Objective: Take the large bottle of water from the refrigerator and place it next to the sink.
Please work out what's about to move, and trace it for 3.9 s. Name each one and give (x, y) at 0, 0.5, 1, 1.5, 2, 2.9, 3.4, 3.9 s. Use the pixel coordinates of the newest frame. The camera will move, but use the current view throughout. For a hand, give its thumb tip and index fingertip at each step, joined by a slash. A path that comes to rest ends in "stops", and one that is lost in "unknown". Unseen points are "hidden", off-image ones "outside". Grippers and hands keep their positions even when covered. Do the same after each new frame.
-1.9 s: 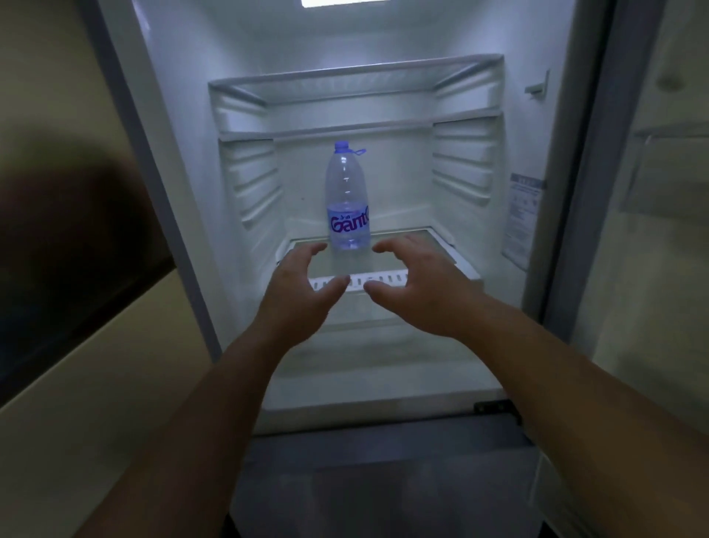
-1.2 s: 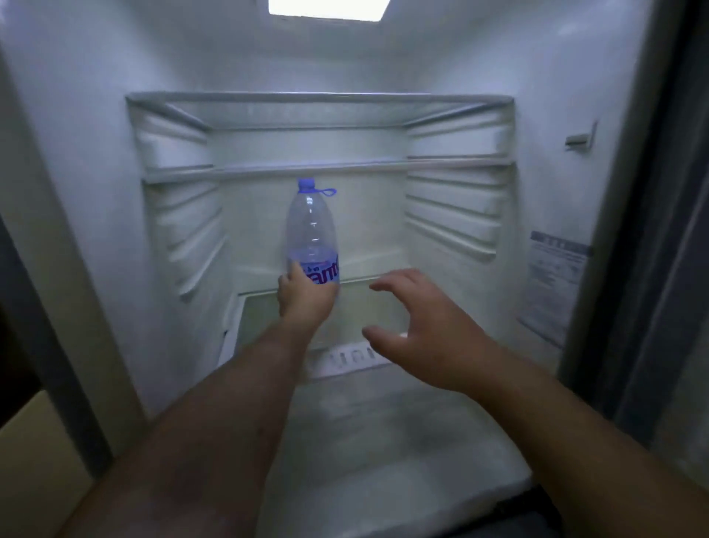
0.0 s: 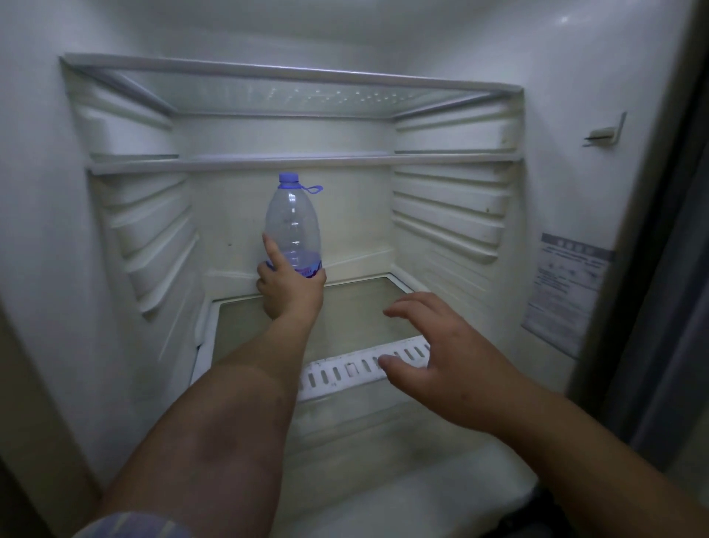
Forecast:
large clear water bottle with blue cap: (294, 238) (297, 247) (297, 256) (331, 281) (373, 343) (464, 502) outside hidden
left hand: (323, 268)/(261, 237) (333, 275)/(256, 242) (333, 281)/(256, 246) (386, 324)/(286, 261) (467, 436)/(338, 315) outside unknown
right hand: (377, 357)/(376, 306) (385, 369)/(384, 312) (392, 372)/(391, 314) (462, 428)/(439, 342) outside/(583, 414) unknown

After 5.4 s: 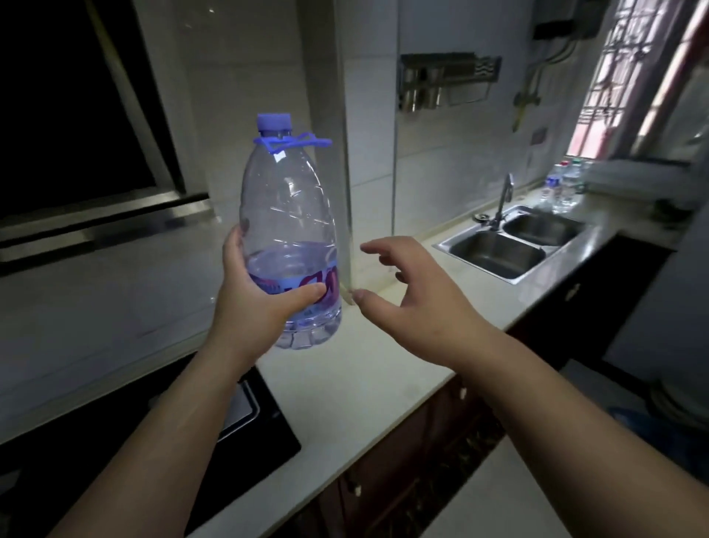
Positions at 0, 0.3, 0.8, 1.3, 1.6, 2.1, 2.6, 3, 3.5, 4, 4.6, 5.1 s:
large clear water bottle with blue cap: (290, 236) (361, 212) (416, 187) (503, 191) (567, 185) (652, 166) (625, 166) (613, 149) (608, 145) (607, 158) (601, 174) (592, 186)
left hand: (325, 292)/(250, 219) (381, 254)/(334, 195) (427, 219)/(397, 172) (512, 219)/(485, 176) (578, 210)/(551, 167) (661, 191)/(638, 148) (636, 183)/(611, 154) (625, 162)/(600, 142) (619, 157)/(595, 140) (618, 172)/(594, 158) (614, 184)/(588, 176) (604, 197)/(579, 188)
right hand: (353, 289)/(359, 244) (399, 251)/(408, 219) (451, 225)/(463, 199) (532, 228)/(547, 205) (603, 221)/(619, 199) (695, 198)/(707, 178) (661, 185)/(668, 171) (649, 157)/(654, 147) (635, 155)/(637, 146) (639, 153)/(637, 149) (628, 168)/(629, 161) (622, 176)/(622, 173)

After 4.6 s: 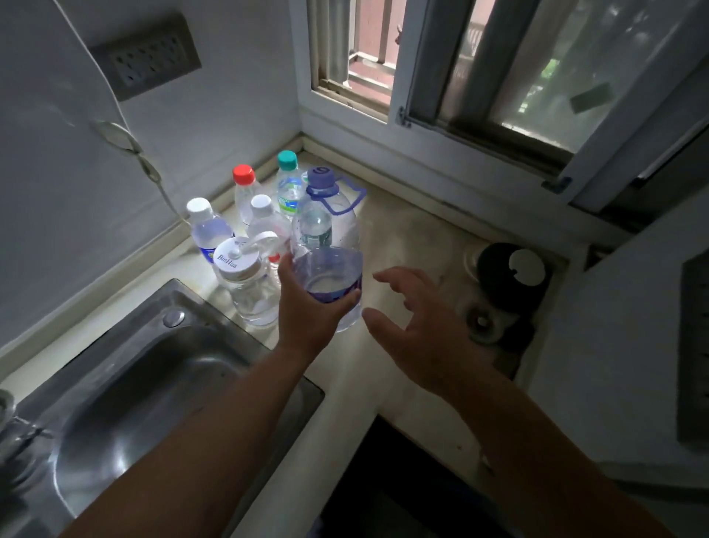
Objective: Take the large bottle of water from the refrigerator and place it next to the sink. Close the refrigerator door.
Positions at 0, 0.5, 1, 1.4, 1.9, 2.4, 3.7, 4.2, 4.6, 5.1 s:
left hand: (361, 294)/(295, 250) (359, 288)/(304, 254) (355, 288)/(318, 257) (293, 299)/(273, 256) (36, 464)/outside unknown
right hand: (363, 309)/(370, 278) (369, 298)/(375, 270) (371, 298)/(377, 269) (334, 293)/(342, 252) (196, 341)/(208, 265) unknown

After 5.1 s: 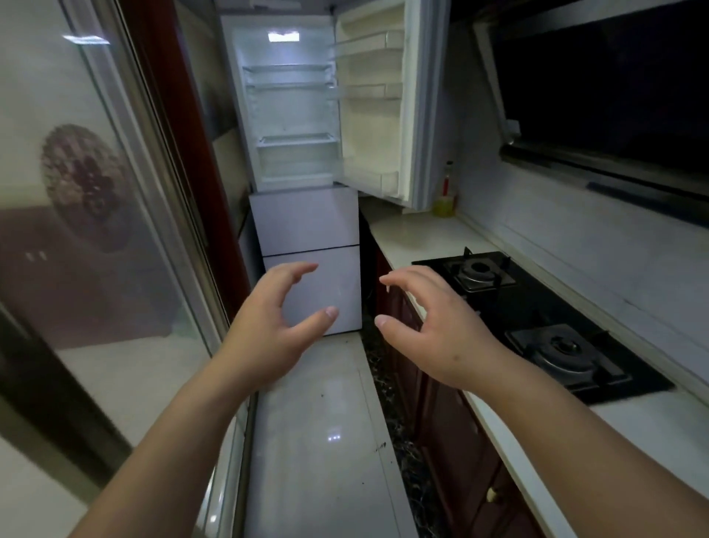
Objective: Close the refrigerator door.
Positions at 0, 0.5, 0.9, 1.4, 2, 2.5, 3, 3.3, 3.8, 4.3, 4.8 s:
white upper refrigerator door: (379, 98) (379, 98) (379, 98) (379, 98) (379, 98) (379, 98) (386, 102) (386, 103) (384, 107) (365, 109) (320, 112)
left hand: (339, 309)/(318, 261) (306, 247)/(300, 216) (322, 213)/(315, 193) (360, 169)/(352, 153) (362, 153)/(356, 136) (368, 145)/(367, 128) (370, 139)/(367, 121) (374, 139)/(371, 120) (380, 140)/(376, 121) (365, 143)/(357, 124) (312, 147)/(298, 132)
right hand: (376, 316)/(376, 274) (339, 255)/(342, 231) (348, 218)/(348, 204) (372, 175)/(372, 164) (390, 154)/(392, 142) (410, 135)/(421, 119) (412, 127)/(428, 102) (415, 128)/(434, 103) (405, 133)/(424, 107) (375, 144)/(384, 116) (323, 149)/(328, 120)

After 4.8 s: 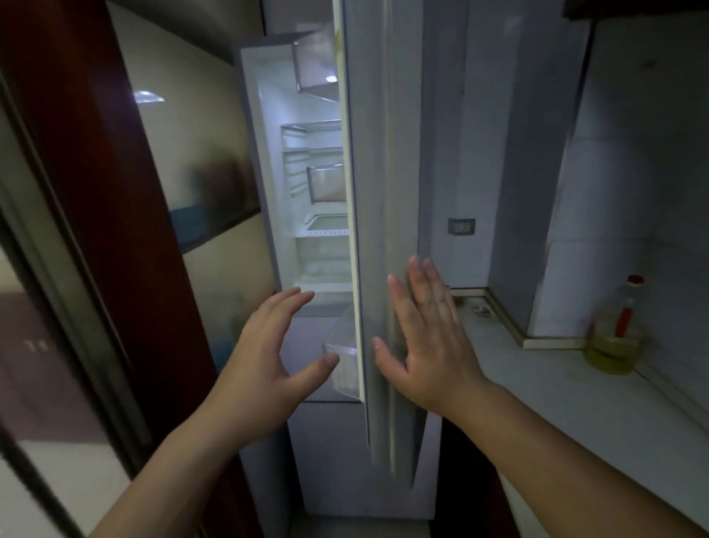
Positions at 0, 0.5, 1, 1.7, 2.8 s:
white upper refrigerator door: (388, 211) (341, 194) (342, 189) (342, 186) (361, 184)
left hand: (337, 353)/(311, 288) (235, 324)/(222, 266) (227, 305)/(214, 254) (270, 269)/(256, 231) (294, 253)/(282, 220)
right hand: (377, 336)/(397, 268) (263, 303)/(292, 243) (236, 279)/(258, 233) (279, 249)/(283, 215) (296, 248)/(292, 213)

